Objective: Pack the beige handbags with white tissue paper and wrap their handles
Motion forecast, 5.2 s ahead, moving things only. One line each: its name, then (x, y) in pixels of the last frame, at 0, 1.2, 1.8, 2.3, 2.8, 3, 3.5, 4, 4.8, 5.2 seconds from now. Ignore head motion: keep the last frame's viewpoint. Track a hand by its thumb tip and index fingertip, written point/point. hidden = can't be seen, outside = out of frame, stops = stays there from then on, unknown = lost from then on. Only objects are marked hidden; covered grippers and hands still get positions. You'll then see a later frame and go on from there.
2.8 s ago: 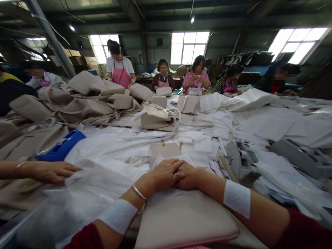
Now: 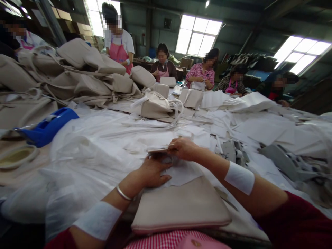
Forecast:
white tissue paper sheet: (182, 172) (167, 177) (160, 184) (163, 183) (164, 180) (164, 180) (163, 183) (162, 182) (162, 182) (160, 185)
left hand: (170, 179)/(174, 165) (157, 180)/(149, 170) (155, 184)/(151, 169) (154, 186)/(152, 169) (154, 184)/(152, 168) (154, 184)/(151, 168) (153, 185)/(151, 168) (153, 185)/(152, 170) (155, 179)/(154, 170) (155, 181)/(153, 169)
right hand: (169, 153)/(169, 154) (175, 164)/(183, 172) (174, 176)/(179, 182) (177, 178)/(175, 176) (177, 171)/(182, 177) (177, 171)/(181, 177) (175, 176)/(176, 180) (177, 177)/(175, 178) (177, 172)/(179, 177) (176, 181)/(178, 183)

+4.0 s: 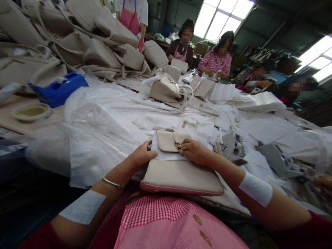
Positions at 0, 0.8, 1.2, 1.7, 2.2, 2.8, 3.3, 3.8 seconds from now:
left hand: (158, 155)/(158, 144) (162, 149)/(159, 144) (161, 151)/(159, 143) (162, 153)/(159, 144) (162, 148)/(160, 142) (162, 147)/(160, 141) (161, 150)/(160, 141) (161, 151)/(162, 142)
right hand: (180, 151)/(178, 153) (182, 147)/(182, 153) (179, 155)/(179, 158) (182, 146)/(184, 152) (185, 143)/(185, 146) (187, 141)/(185, 145) (186, 141)/(185, 145) (179, 151)/(180, 155)

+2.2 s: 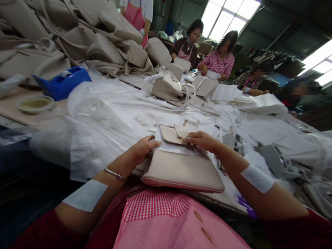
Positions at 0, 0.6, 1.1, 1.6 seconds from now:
right hand: (186, 140)/(186, 144) (188, 138)/(186, 143) (187, 138)/(186, 143) (180, 148)/(180, 152)

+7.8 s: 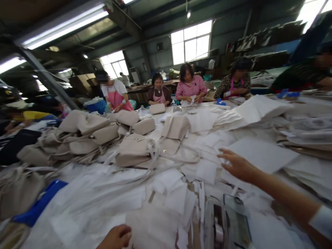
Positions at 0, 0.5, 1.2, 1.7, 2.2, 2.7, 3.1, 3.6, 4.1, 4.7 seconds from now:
beige handbag with gold zipper: (135, 151) (135, 151) (135, 152) (135, 151) (108, 198) (111, 225) (126, 223) (126, 240) (133, 242) hidden
left hand: (132, 238)/(131, 241) (111, 172)/(108, 164) (124, 148)/(121, 152) (118, 147)/(116, 151) (66, 200)/(66, 214) outside (93, 223)/(101, 214) outside outside outside

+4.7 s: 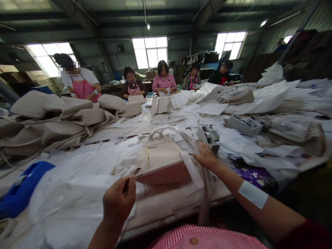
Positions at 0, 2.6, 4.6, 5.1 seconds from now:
beige handbag with gold zipper: hidden (167, 172) hidden (166, 162)
white tissue paper sheet: (214, 109) (214, 109) hidden (182, 105)
left hand: (134, 179)/(132, 180) (166, 178)/(159, 174) unknown

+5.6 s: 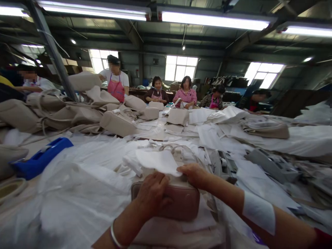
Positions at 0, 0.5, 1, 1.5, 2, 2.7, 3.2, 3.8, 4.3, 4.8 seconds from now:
beige handbag with gold zipper: (166, 190) (166, 194) (166, 194) (169, 191) (169, 190) (167, 193) (166, 194) (166, 195) stops
white tissue paper sheet: (187, 139) (163, 166) (164, 166) (167, 165) (168, 166) (161, 165) (164, 165) stops
left hand: (170, 201)/(170, 181) (164, 195)/(165, 173) (166, 202)/(163, 188) (173, 212)/(182, 176) (183, 210)/(185, 178) (183, 204)/(180, 181) (177, 212)/(187, 183) (181, 215)/(189, 180) (185, 217)/(190, 189) (184, 214)/(184, 189)

